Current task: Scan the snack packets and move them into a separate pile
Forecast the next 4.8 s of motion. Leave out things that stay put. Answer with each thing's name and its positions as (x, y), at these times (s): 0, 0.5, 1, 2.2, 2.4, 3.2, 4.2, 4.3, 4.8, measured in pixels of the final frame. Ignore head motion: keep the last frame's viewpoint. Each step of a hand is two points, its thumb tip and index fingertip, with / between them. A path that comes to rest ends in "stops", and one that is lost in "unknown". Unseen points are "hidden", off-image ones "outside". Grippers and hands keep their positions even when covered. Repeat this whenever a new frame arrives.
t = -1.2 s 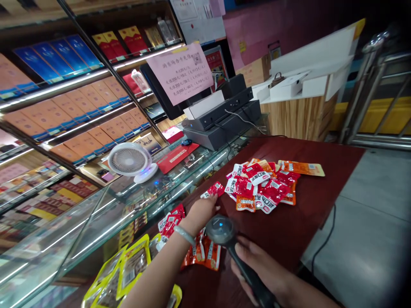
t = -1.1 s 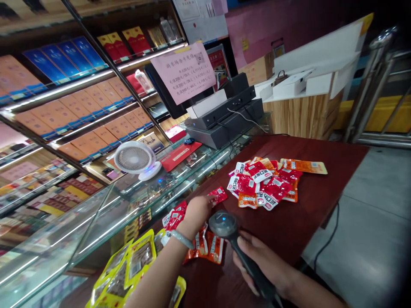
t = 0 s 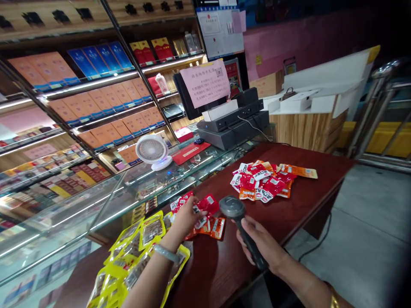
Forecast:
handheld barcode scanner: (243, 227) (243, 232) (265, 221) (255, 237) (250, 238) (276, 223) (255, 233) (252, 234) (252, 238)
red and white snack packet: hidden hidden (245, 176) (205, 232) (196, 243) (197, 249) stops
orange snack packet: (247, 195) (247, 195) (247, 195) (247, 195) (247, 195) (245, 189) (225, 214) (223, 215) (225, 248)
left hand: (203, 212)/(198, 203) (204, 203)/(199, 195) (242, 180)/(231, 181) (204, 229)/(194, 219) (192, 243)/(185, 232) (245, 193)/(235, 191) (226, 228)/(217, 218) (226, 230)/(216, 221) (189, 246)/(182, 246)
right hand: (241, 218)/(239, 227) (243, 222)/(242, 233) (264, 212)/(258, 219) (251, 229)/(248, 237) (248, 230)/(245, 237) (275, 213)/(269, 220) (254, 224)/(248, 229) (252, 226)/(246, 231) (251, 232)/(245, 235)

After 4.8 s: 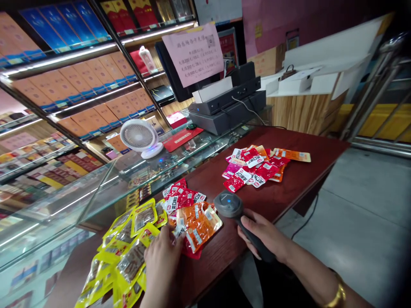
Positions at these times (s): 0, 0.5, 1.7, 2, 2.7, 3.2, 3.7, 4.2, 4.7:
handheld barcode scanner: (241, 223) (253, 218) (250, 227) (246, 229) (253, 223) (264, 214) (264, 209) (231, 228) (244, 221)
red and white snack packet: (238, 180) (238, 180) (220, 186) (197, 210) (205, 203) hidden hidden hidden hidden
pink snack packet: (231, 170) (231, 170) (231, 170) (231, 170) (231, 170) (235, 167) (230, 188) (188, 200) (189, 201)
left hand: (181, 232)/(174, 231) (217, 228)/(215, 207) (215, 189)/(211, 188) (195, 208)/(192, 206) (208, 199)/(207, 189) (235, 175)/(226, 168) (228, 198)/(222, 186) (190, 211)/(181, 202) (199, 201)/(191, 191)
right hand: (241, 217)/(235, 220) (254, 212)/(247, 216) (248, 222)/(243, 226) (245, 224)/(240, 228) (253, 218)/(248, 224) (266, 207)/(254, 209) (266, 201)/(254, 205) (231, 222)/(228, 225) (245, 214)/(239, 218)

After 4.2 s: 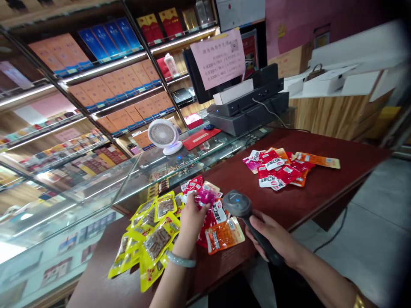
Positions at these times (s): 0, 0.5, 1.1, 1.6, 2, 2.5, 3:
handheld barcode scanner: (250, 223) (264, 218) (302, 208) (288, 208) (273, 213) (269, 215) (294, 209)
pink snack packet: (206, 194) (207, 195) (199, 204) (199, 204) (199, 204) hidden hidden
red and white snack packet: (271, 180) (271, 180) (267, 177) (254, 184) (236, 190) (210, 196) (216, 192)
left hand: (208, 205)/(199, 196) (217, 196)/(210, 186) (265, 176)/(255, 175) (252, 193)/(242, 184) (234, 199)/(225, 185) (210, 200)/(203, 192) (264, 177)/(257, 168)
right hand: (250, 217)/(246, 221) (265, 211)/(257, 215) (304, 199)/(294, 206) (289, 200)/(280, 204) (273, 205)/(266, 209) (270, 207)/(264, 212) (295, 200)/(285, 205)

